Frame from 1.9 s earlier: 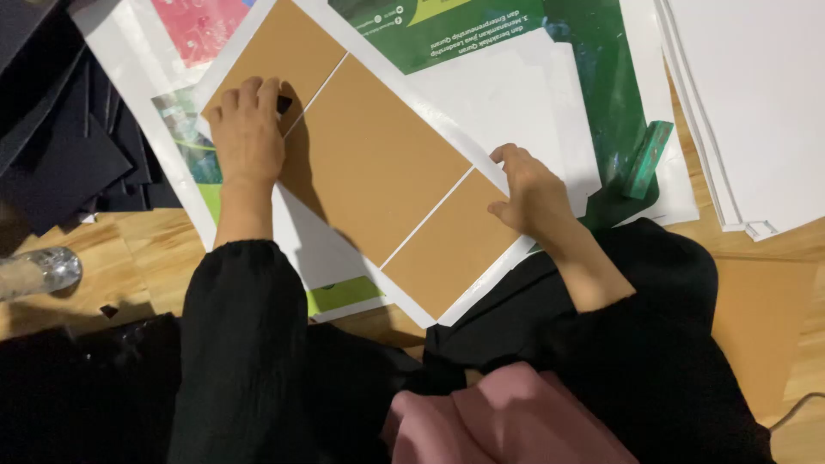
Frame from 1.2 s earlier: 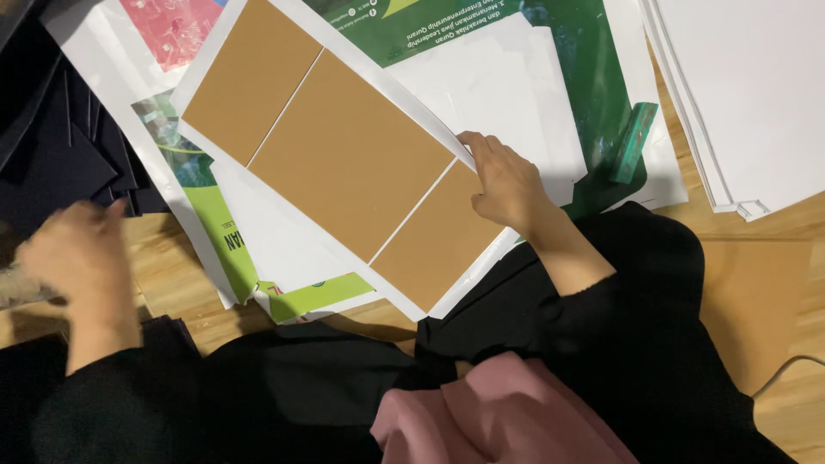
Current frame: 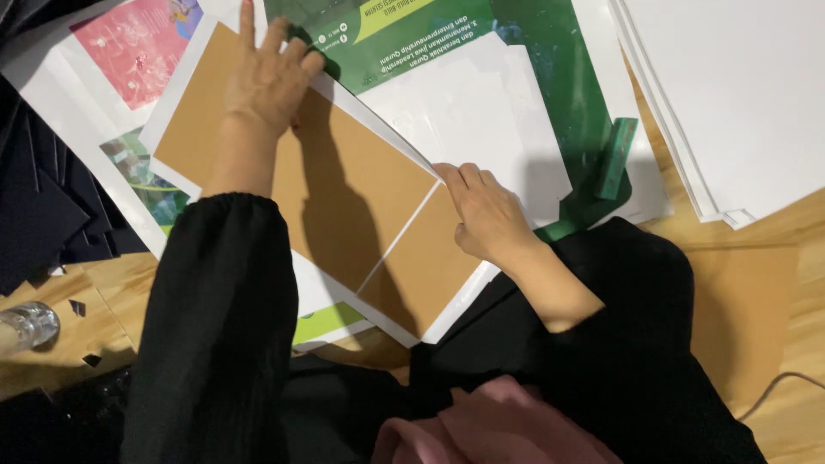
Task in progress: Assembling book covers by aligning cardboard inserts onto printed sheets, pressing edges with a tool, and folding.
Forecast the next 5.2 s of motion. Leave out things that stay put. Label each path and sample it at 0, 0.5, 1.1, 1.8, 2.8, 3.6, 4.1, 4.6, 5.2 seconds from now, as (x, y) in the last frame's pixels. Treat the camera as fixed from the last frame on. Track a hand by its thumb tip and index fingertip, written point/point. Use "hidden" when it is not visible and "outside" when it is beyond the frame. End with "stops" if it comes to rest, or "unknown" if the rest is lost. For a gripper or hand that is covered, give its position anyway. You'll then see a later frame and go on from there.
book cover with three brown cardboard panels: (329, 180) (331, 179) (319, 185) (315, 192) (319, 193) (319, 190) (319, 189) (319, 186) (321, 192)
green flat pressing tool: (616, 159) (616, 159) (537, 167) (451, 176) (429, 171) (493, 242) (460, 189) (429, 169) (380, 133)
left hand: (301, 122)/(314, 61) (294, 115)/(294, 86) (396, 241)/(410, 163) (393, 244)/(396, 172) (399, 244)/(387, 159) (397, 245)/(387, 160) (397, 244)/(387, 158) (351, 222)/(334, 112) (349, 221)/(333, 115)
right hand: (476, 224)/(439, 170) (477, 218)/(433, 169) (565, 159)/(611, 119) (461, 184)/(449, 163) (440, 183)/(431, 162) (511, 245)/(499, 242) (458, 203)/(454, 177) (443, 181)/(427, 164) (394, 144)/(376, 124)

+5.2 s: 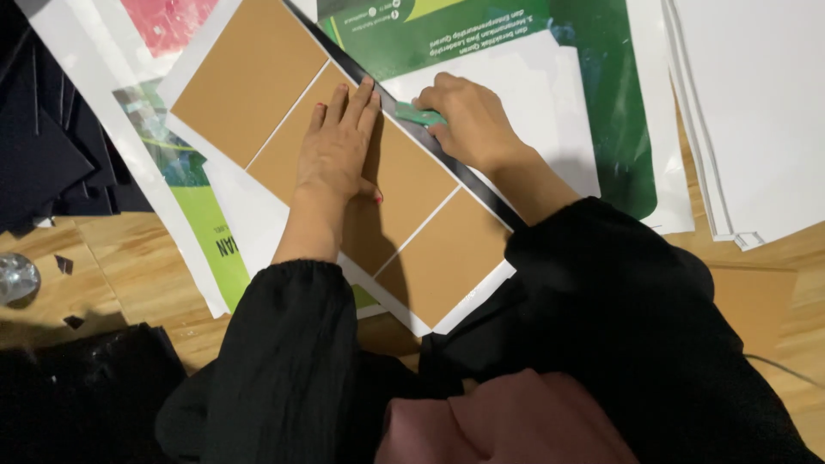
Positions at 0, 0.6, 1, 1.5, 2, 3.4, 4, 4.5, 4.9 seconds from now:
book cover with three brown cardboard panels: (351, 170) (348, 166) (351, 170) (353, 169) (350, 166) (345, 163) (331, 160) (336, 162) (343, 158)
green flat pressing tool: (425, 116) (474, 166) (507, 219) (504, 184) (423, 161) (371, 94) (284, 4) outside (338, 52)
left hand: (375, 203)/(374, 92) (367, 206)/(374, 97) (372, 203)/(377, 95) (374, 207)/(371, 98) (376, 189)/(374, 80) (350, 174)/(322, 50) (350, 177)/(323, 53) (352, 175)/(321, 53) (352, 174)/(307, 60)
right hand: (434, 130)/(419, 106) (478, 181)/(471, 160) (518, 224)/(516, 214) (501, 195)/(498, 177) (440, 176)/(427, 159) (381, 106)/(363, 86) (319, 40)/(297, 3) outside (352, 60)/(334, 42)

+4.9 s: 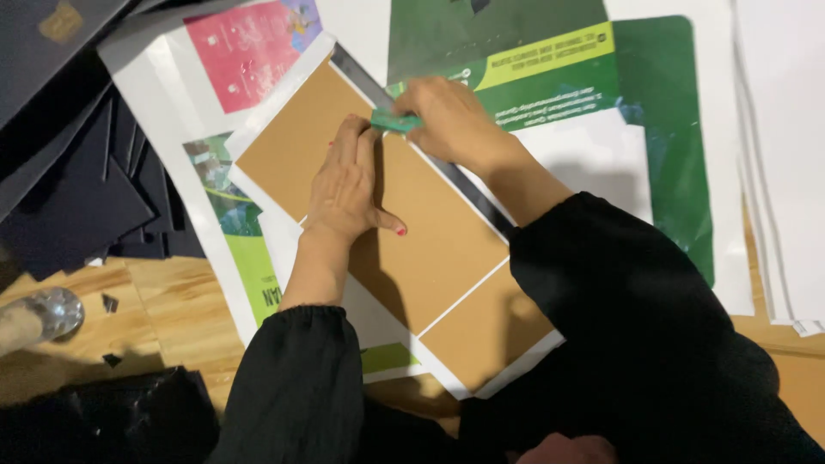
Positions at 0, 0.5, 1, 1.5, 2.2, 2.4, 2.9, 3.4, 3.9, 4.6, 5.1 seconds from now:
green flat pressing tool: (400, 122) (419, 156) (478, 237) (509, 165) (511, 221) (547, 273) (534, 241) (526, 263) (574, 321) (469, 221) (419, 154)
left hand: (403, 239)/(372, 132) (406, 234)/(375, 104) (394, 236)/(395, 119) (379, 220)/(396, 127) (399, 240)/(389, 131) (402, 240)/(391, 127) (389, 232)/(393, 133) (402, 237)/(383, 134) (406, 238)/(399, 135) (401, 237)/(395, 138) (404, 233)/(368, 139)
right hand: (413, 130)/(397, 112) (436, 168)/(415, 145) (488, 243)/(480, 232) (504, 183)/(510, 158) (518, 229)/(516, 217) (564, 295)/(559, 284) (543, 263)/(546, 242) (539, 269)/(534, 255) (596, 331)/(578, 327) (480, 235)/(471, 216) (438, 166)/(423, 145)

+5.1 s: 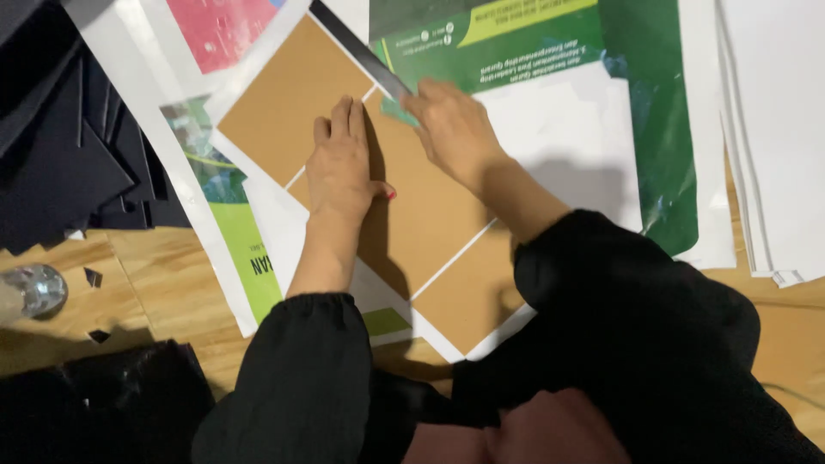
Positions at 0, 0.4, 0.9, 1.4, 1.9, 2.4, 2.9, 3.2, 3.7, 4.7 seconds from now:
book cover with three brown cardboard panels: (387, 188) (385, 193) (380, 195) (389, 200) (403, 206) (419, 226) (355, 175) (414, 199) (402, 188) (394, 193)
green flat pressing tool: (404, 115) (350, 53) (326, 41) (380, 71) (608, 196) (636, 147) (637, 164) stops
left hand: (392, 197)/(352, 99) (393, 199)/(347, 100) (392, 202)/(350, 102) (394, 201)/(351, 108) (450, 251)/(498, 187) (450, 253)/(462, 220) (256, 190)/(250, 199) (327, 190)/(233, 157) (419, 212)/(463, 131) (417, 208)/(453, 148)
right hand: (424, 126)/(408, 105) (373, 70)/(354, 45) (346, 54)/(326, 27) (390, 88)/(375, 57) (607, 214)/(656, 162) (633, 177)/(660, 134) (679, 210)/(559, 203) (498, 251)/(513, 201) (510, 226)/(521, 183) (577, 186)/(591, 159)

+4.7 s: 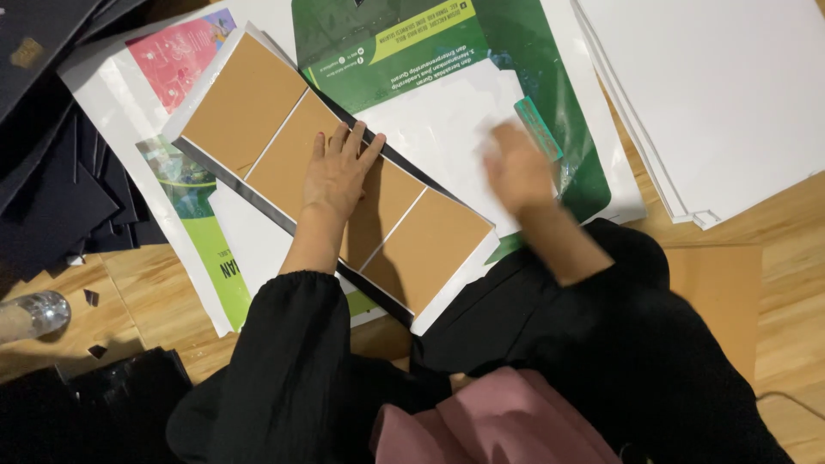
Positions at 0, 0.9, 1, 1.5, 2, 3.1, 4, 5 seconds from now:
green flat pressing tool: (539, 129) (471, 233) (476, 246) (428, 201) (510, 134) (455, 190) (443, 173) (457, 206)
left hand: (358, 195)/(380, 138) (357, 192)/(370, 140) (358, 194)/(370, 139) (354, 187)/(366, 138) (345, 183)/(365, 135) (354, 202)/(346, 124) (362, 196)/(376, 132) (357, 196)/(371, 141)
right hand: (487, 154)/(495, 130) (481, 243)/(483, 233) (493, 255)/(489, 243) (441, 214)/(436, 201) (522, 142)/(524, 132) (475, 201)/(472, 195) (441, 180)/(429, 163) (470, 211)/(469, 206)

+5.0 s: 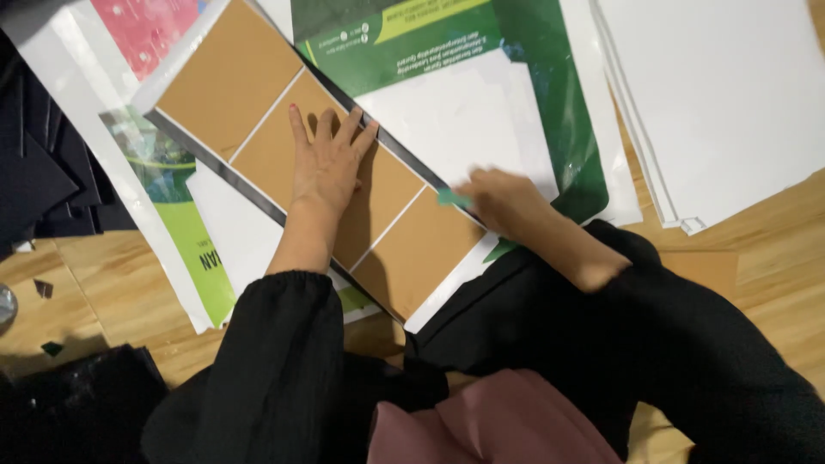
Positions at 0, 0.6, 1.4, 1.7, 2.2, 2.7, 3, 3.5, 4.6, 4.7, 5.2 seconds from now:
book cover with three brown cardboard panels: (326, 168) (327, 165) (326, 164) (326, 173) (332, 181) (327, 179) (329, 179) (331, 184) (321, 186) stops
green flat pressing tool: (458, 198) (408, 143) (399, 116) (419, 176) (427, 189) (357, 126) (353, 110) (451, 215) (273, 52) (277, 61) (262, 56)
left hand: (355, 185)/(373, 126) (356, 183)/(365, 116) (357, 185)/(346, 108) (360, 194)/(346, 117) (346, 190)/(330, 101) (346, 191)/(312, 91) (346, 194)/(314, 93) (344, 192)/(315, 94) (342, 192)/(312, 100) (343, 192)/(314, 103) (350, 192)/(313, 106)
right hand: (472, 205)/(472, 200) (420, 156)/(409, 141) (403, 132)/(399, 111) (440, 190)/(429, 178) (443, 200)/(429, 185) (374, 137)/(361, 123) (368, 126)/(355, 107) (462, 215)/(454, 209) (288, 72)/(275, 48) (299, 79)/(279, 56) (280, 72)/(267, 50)

